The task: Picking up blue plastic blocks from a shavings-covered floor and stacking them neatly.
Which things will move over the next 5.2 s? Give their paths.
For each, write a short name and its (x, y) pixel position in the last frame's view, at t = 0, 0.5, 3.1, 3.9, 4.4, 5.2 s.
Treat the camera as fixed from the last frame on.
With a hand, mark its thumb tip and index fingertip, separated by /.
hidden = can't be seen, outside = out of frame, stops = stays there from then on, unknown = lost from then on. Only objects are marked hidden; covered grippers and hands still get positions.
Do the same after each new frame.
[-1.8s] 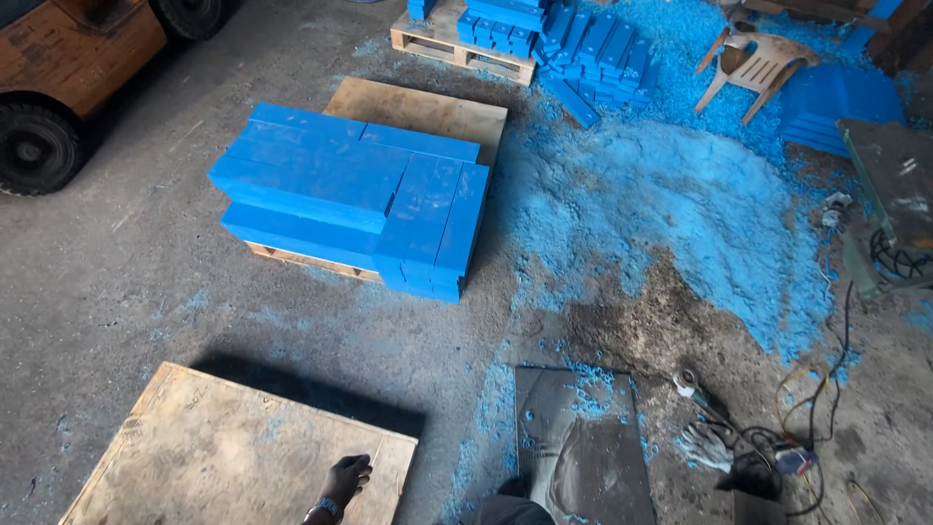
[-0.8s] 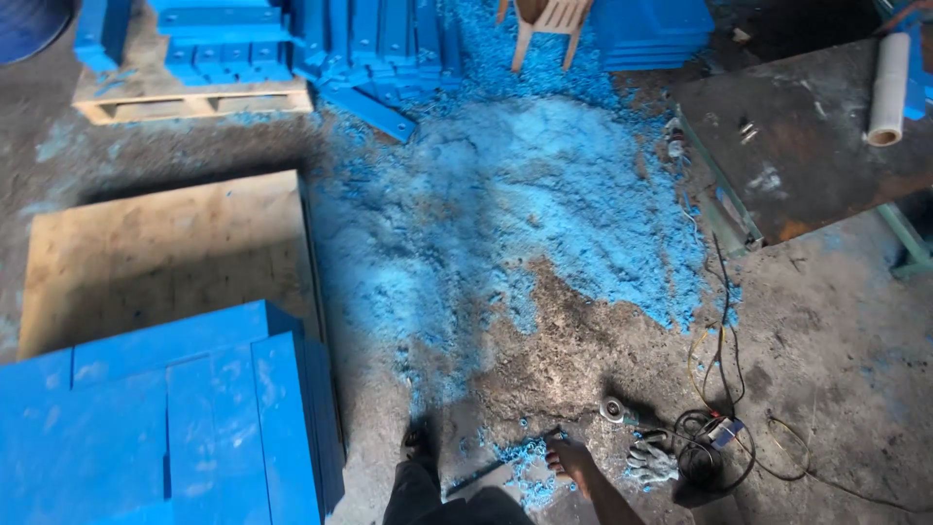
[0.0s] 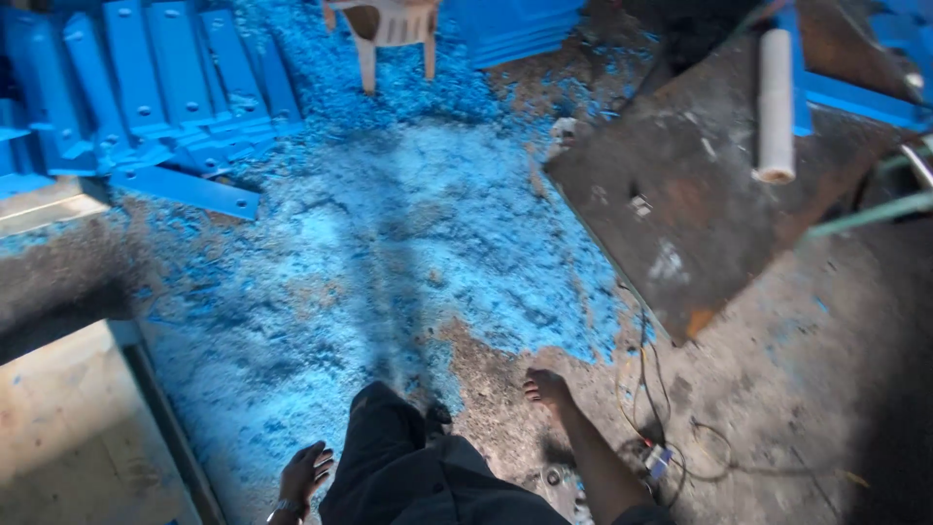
left hand: (319, 445)/(323, 445) (287, 280)/(292, 288) (829, 268)/(820, 277) (876, 204)/(864, 209) (906, 332)/(900, 336) (910, 409)/(894, 400)
right hand: (533, 379)/(535, 384) (495, 291)/(503, 302) (930, 383)/(923, 387) outside unknown

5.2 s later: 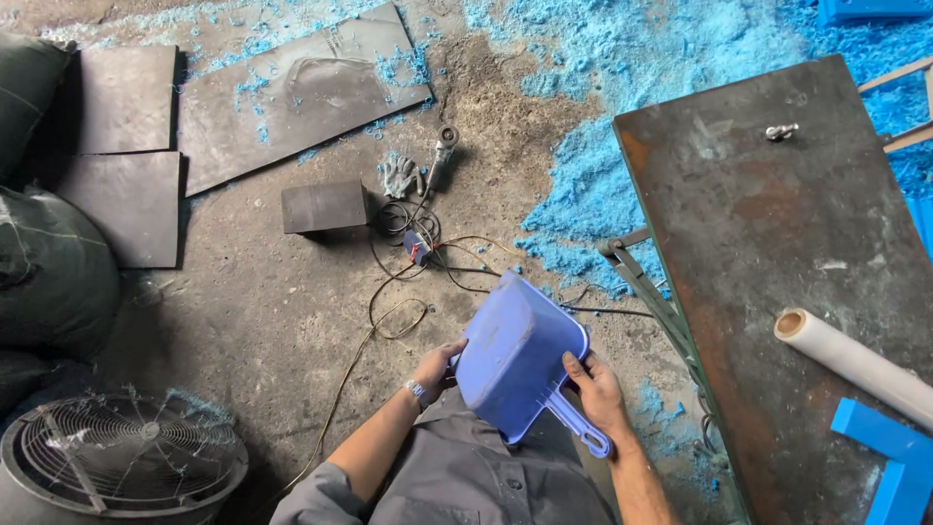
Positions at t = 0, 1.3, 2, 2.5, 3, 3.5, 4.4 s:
purple plastic dustpan: (518, 354) outside outside outside outside outside outside
left hand: (462, 339)/(468, 346) (457, 24)/(461, 34) outside outside outside outside outside
right hand: (573, 357)/(561, 350) outside outside outside (616, 10)/(617, 16) outside outside/(677, 4)

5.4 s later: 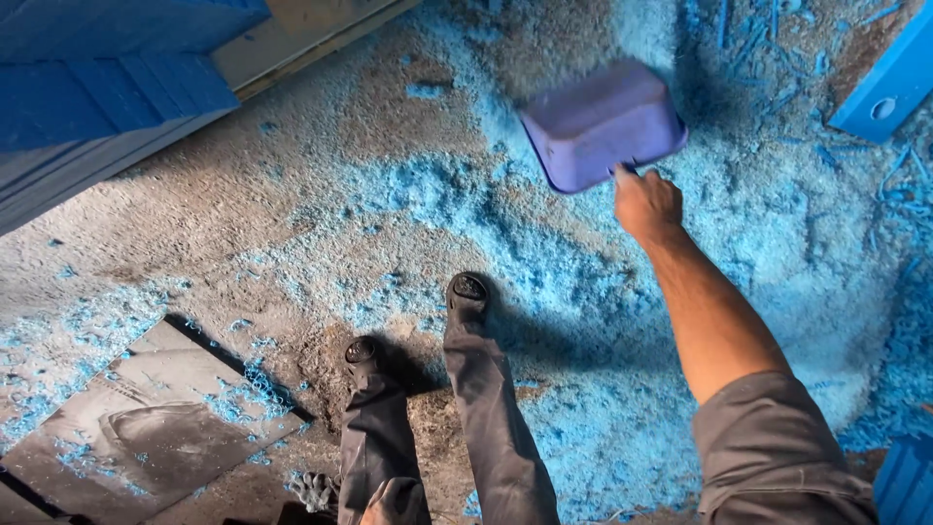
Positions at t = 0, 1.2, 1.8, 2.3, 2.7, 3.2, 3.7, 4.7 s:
purple plastic dustpan: (602, 127) (451, 241) (627, 422) (383, 324) (583, 396) (688, 478) (596, 510) (665, 455)
left hand: (419, 485)/(409, 476) (437, 502)/(435, 493) outside outside outside outside outside outside
right hand: (613, 177)/(611, 159) (481, 294)/(476, 265) (632, 453)/(635, 448) (419, 359)/(408, 342) (602, 438)/(597, 419) outside/(692, 508) outside (666, 465)/(658, 464)

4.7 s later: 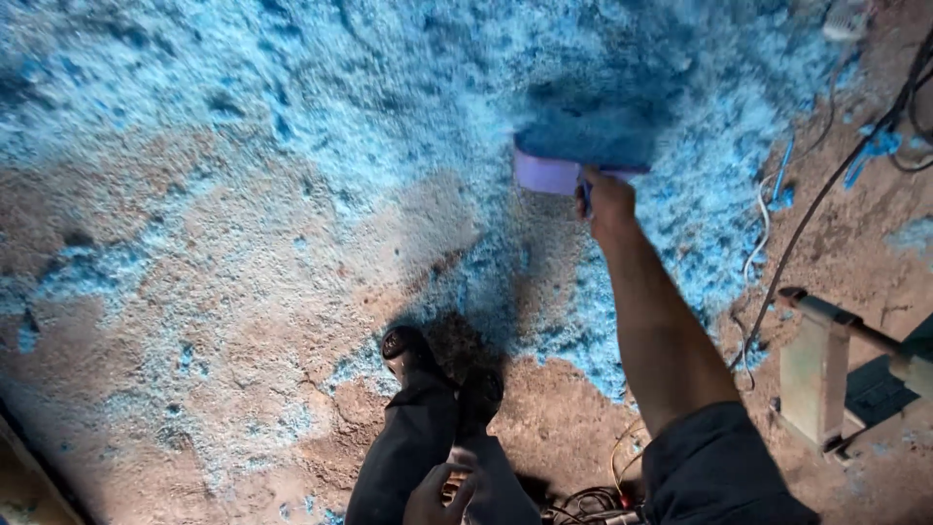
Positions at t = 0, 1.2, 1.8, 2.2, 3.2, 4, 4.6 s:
purple plastic dustpan: (571, 163) (393, 57) outside outside outside outside (556, 319)
small silver corded trim router: (848, 15) (848, 15) (848, 15) (848, 15) outside (490, 432) (572, 523)
left hand: (470, 471)/(466, 466) (408, 161)/(433, 193) outside outside outside outside/(540, 1) (532, 321)/(509, 320)
right hand: (589, 166)/(582, 179) (440, 132)/(436, 167) (666, 121)/(657, 137) (782, 129)/(817, 135) outside (497, 496)/(453, 472) outside

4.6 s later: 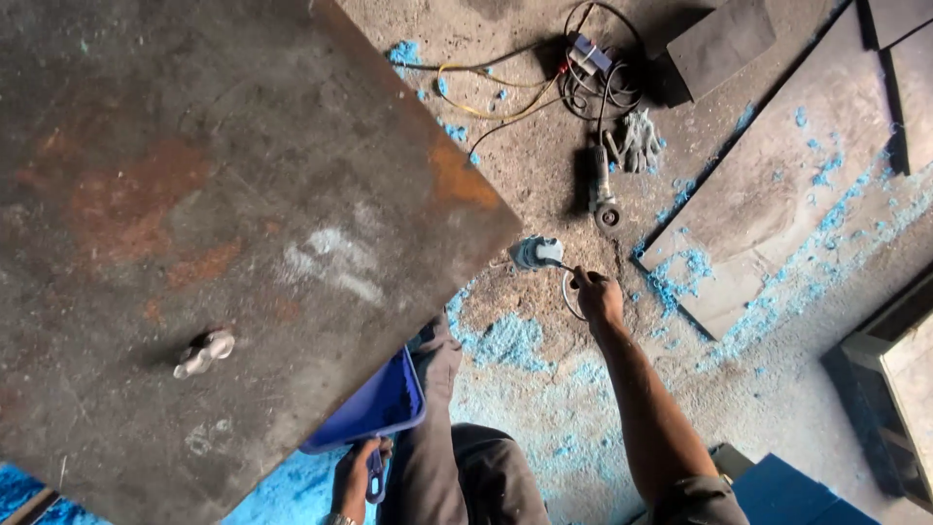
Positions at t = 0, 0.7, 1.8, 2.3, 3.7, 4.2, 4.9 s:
purple plastic dustpan: (373, 408) (457, 353) (498, 369) (496, 405) outside outside outside
small silver corded trim router: (536, 252) (519, 165) hidden (546, 151) stops
left hand: (372, 444)/(382, 444) (481, 372)/(488, 375) (550, 385)/(548, 373) (565, 459)/(570, 440) (673, 521)/(672, 504) outside/(645, 521) (595, 507)/(600, 490)
right hand: (577, 273)/(574, 291) (568, 173)/(565, 189) (549, 346)/(567, 351) (539, 404)/(539, 380) outside outside outside

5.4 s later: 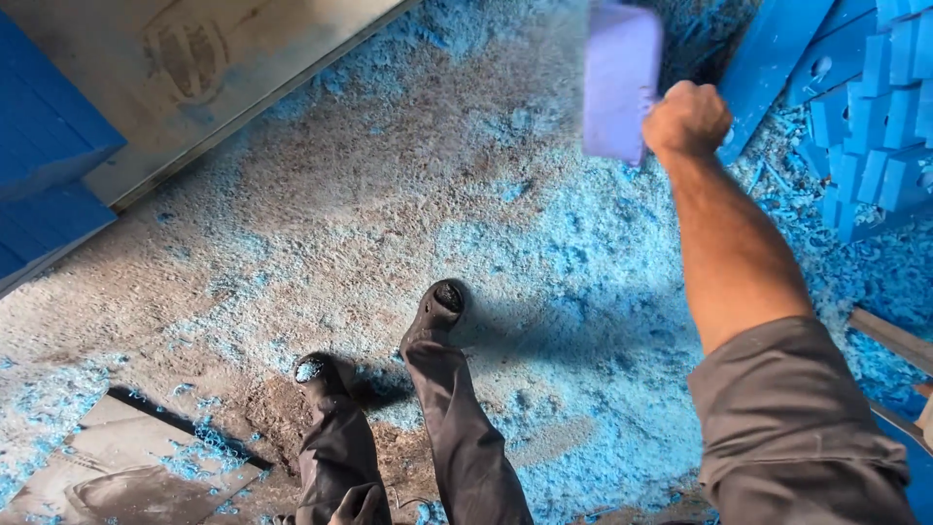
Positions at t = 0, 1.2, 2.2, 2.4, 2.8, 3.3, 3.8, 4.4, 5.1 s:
purple plastic dustpan: (621, 82) (652, 273) (714, 315) (566, 337) (466, 308) (791, 264) (833, 267) (801, 275) (801, 275)
small white and yellow tape measure: hidden hidden hidden hidden hidden (809, 100) (809, 100) (787, 115) (783, 174)
left hand: (375, 486)/(373, 482) (385, 479)/(387, 468) outside outside outside unknown
right hand: (646, 117)/(663, 116) (686, 321)/(695, 336) (737, 369)/(752, 373) (609, 385)/(619, 375) (505, 323)/(512, 314) (840, 278)/(865, 272) (908, 302)/outside (777, 116)/(797, 92) (798, 151)/(801, 149)

